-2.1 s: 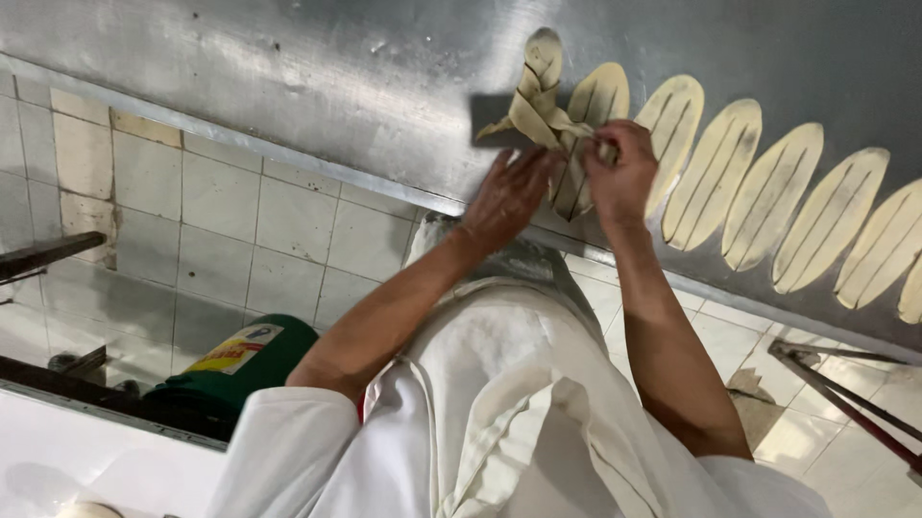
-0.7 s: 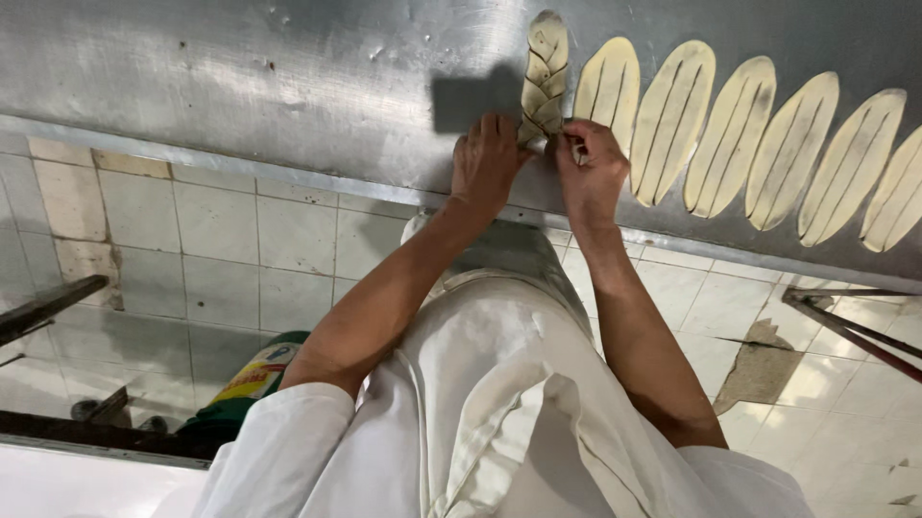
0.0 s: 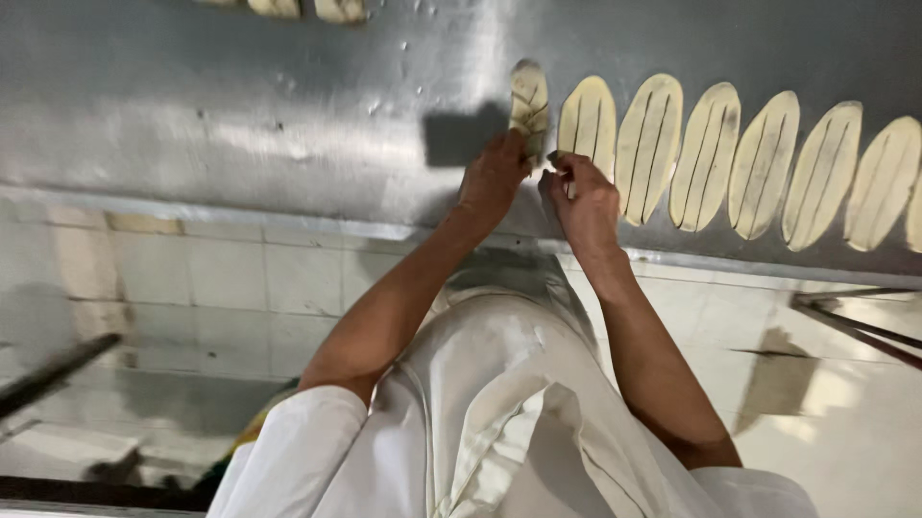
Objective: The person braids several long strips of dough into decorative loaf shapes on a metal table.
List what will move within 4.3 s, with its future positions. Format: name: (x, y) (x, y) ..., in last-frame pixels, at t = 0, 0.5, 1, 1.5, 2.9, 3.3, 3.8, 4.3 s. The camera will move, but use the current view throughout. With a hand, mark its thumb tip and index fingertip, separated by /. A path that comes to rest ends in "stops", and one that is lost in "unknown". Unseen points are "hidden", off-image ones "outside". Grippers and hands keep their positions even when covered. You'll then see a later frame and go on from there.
slit dough piece for braiding: (529, 109) (547, 113) (524, 97) (514, 110) (530, 94) (434, 54) outside outside
slit dough piece for braiding: (586, 137) (586, 137) (586, 137) (586, 137) (586, 137) (586, 137) (586, 137) (511, 146)
left hand: (514, 173)/(520, 169) (543, 170)/(539, 165) (522, 166)/(517, 125) (514, 143)/(507, 100) (398, 214)/(361, 179) (387, 200)/(360, 174) (452, 219)/(445, 208) (482, 195)/(484, 204)
right hand: (556, 175)/(564, 160) (547, 175)/(557, 152) (523, 142)/(529, 118) (520, 129)/(520, 95) (543, 60)/(552, 32) (442, 74)/(447, 21) (503, 126)/(511, 83) (520, 180)/(516, 186)

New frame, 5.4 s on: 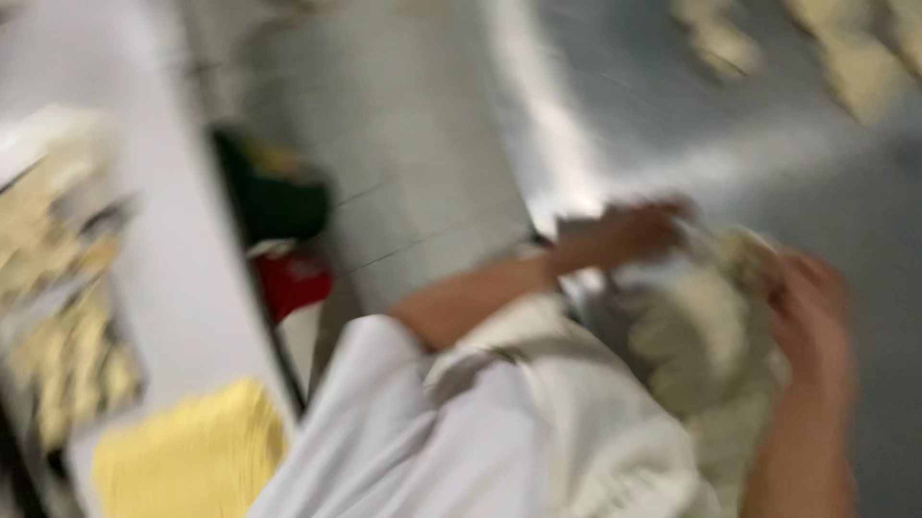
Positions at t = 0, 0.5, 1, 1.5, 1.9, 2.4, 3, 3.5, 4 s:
slit dough piece for braiding: (713, 281) (736, 272) (772, 260) (756, 240) (777, 243) (780, 247) (829, 256) (814, 250) (798, 220)
left hand: (654, 229)/(667, 208) (726, 254)/(767, 228) (738, 275)/(729, 279) (740, 281)/(737, 278) (651, 228)/(654, 210) (691, 182)/(714, 156) (711, 235)/(728, 224) (714, 181)/(720, 171) (747, 303)/(772, 286)
right hand: (831, 262)/(824, 261) (752, 312)/(748, 321) (749, 300)/(734, 297) (800, 299)/(807, 293) (717, 275)/(711, 270) (801, 300)/(811, 295) (769, 269)/(794, 246) (799, 281)/(824, 263) (836, 284)/(847, 287)

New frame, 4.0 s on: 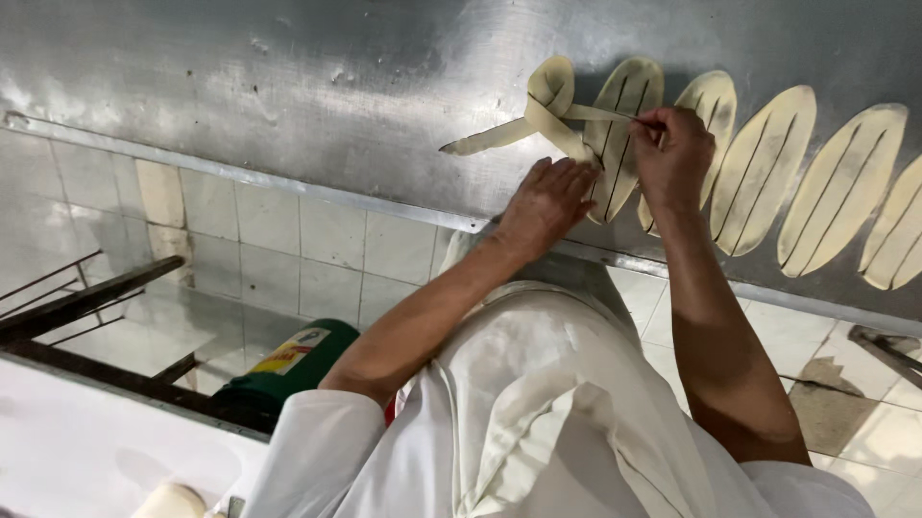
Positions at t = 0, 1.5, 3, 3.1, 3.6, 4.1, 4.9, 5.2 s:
slit dough piece for braiding: (549, 111) (528, 103) (568, 106) (556, 115) (557, 129) (517, 129) (564, 127) (555, 148)
left hand: (582, 197)/(586, 169) (511, 153)/(498, 135) (570, 168)/(559, 152) (557, 150)/(540, 123) (549, 172)/(547, 141) (536, 150)/(533, 116) (562, 147)/(560, 85) (514, 160)/(484, 104)
right hand: (634, 124)/(641, 120) (597, 137)/(610, 128) (578, 174)/(597, 131) (566, 177)/(578, 137) (551, 168)/(564, 135) (540, 156)/(554, 112) (630, 85)/(626, 78) (600, 51)/(591, 36)

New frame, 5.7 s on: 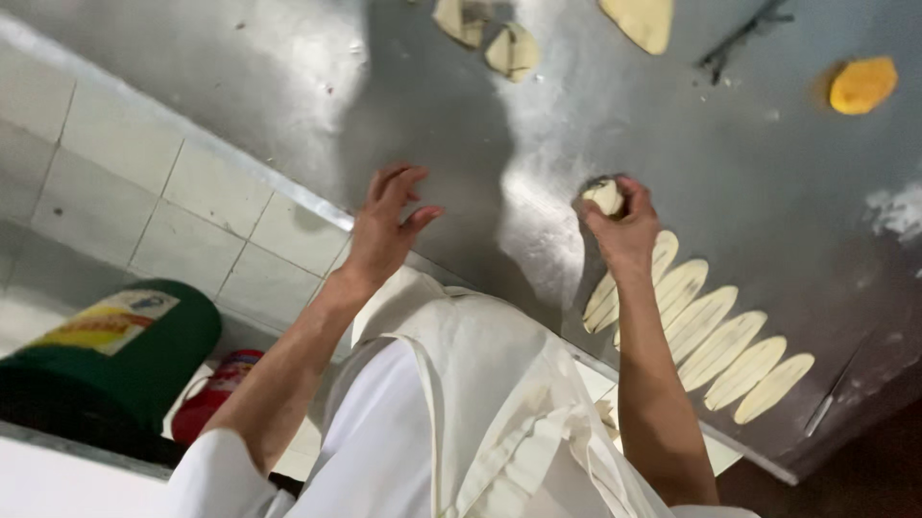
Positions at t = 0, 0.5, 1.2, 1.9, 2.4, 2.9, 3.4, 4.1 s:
slit dough piece for braiding: (604, 197) (539, 76) outside stops
slit dough piece for braiding: (619, 288) (619, 288) (528, 212) (548, 201) (542, 226) (484, 287) (452, 242) (525, 153)
left hand: (438, 209)/(422, 171) (446, 181)/(434, 153) (499, 256)/(488, 259) (510, 235)/(503, 227) (510, 228)/(531, 211) (527, 337)/(528, 331) (473, 312)/(474, 312) (497, 190)/(510, 174)
right hand: (578, 198)/(614, 167) (541, 108)/(590, 48) (533, 259)/(528, 258) (599, 171)/(587, 172) (542, 262)/(551, 264) (464, 322)/(461, 320) (452, 305)/(460, 296) (528, 200)/(526, 197)

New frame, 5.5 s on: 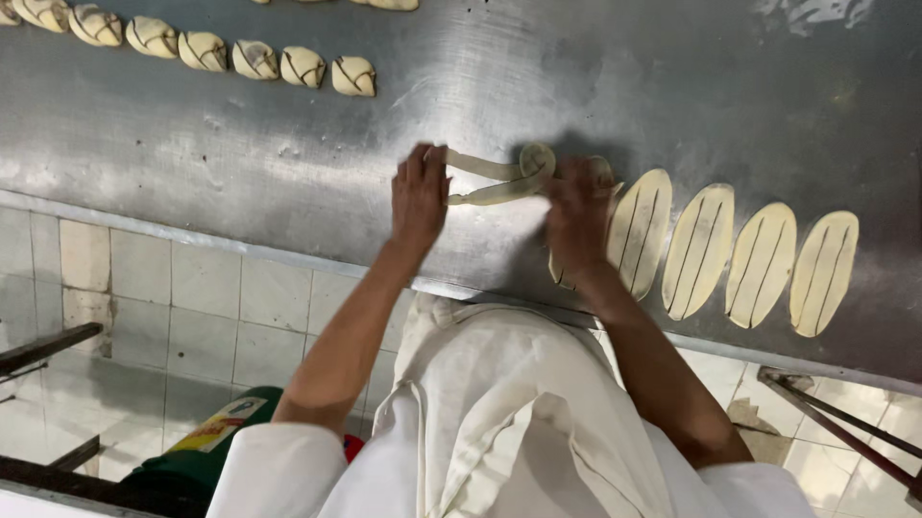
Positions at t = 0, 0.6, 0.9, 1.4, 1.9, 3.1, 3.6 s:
slit dough piece for braiding: (532, 173) (515, 174) (523, 174) (542, 172) (506, 165) (548, 153) (554, 165)
left hand: (446, 182)/(438, 150) (533, 246)/(534, 223) (523, 217)/(527, 182) (465, 207)/(460, 195) (529, 232)/(536, 213) (539, 190)/(540, 175) (533, 228)/(528, 215)
right hand: (558, 189)/(547, 179) (584, 198)/(598, 187) (589, 191)/(598, 184) (537, 216)/(534, 189) (542, 214)/(552, 193) (558, 201)/(562, 191) (548, 214)/(562, 181)

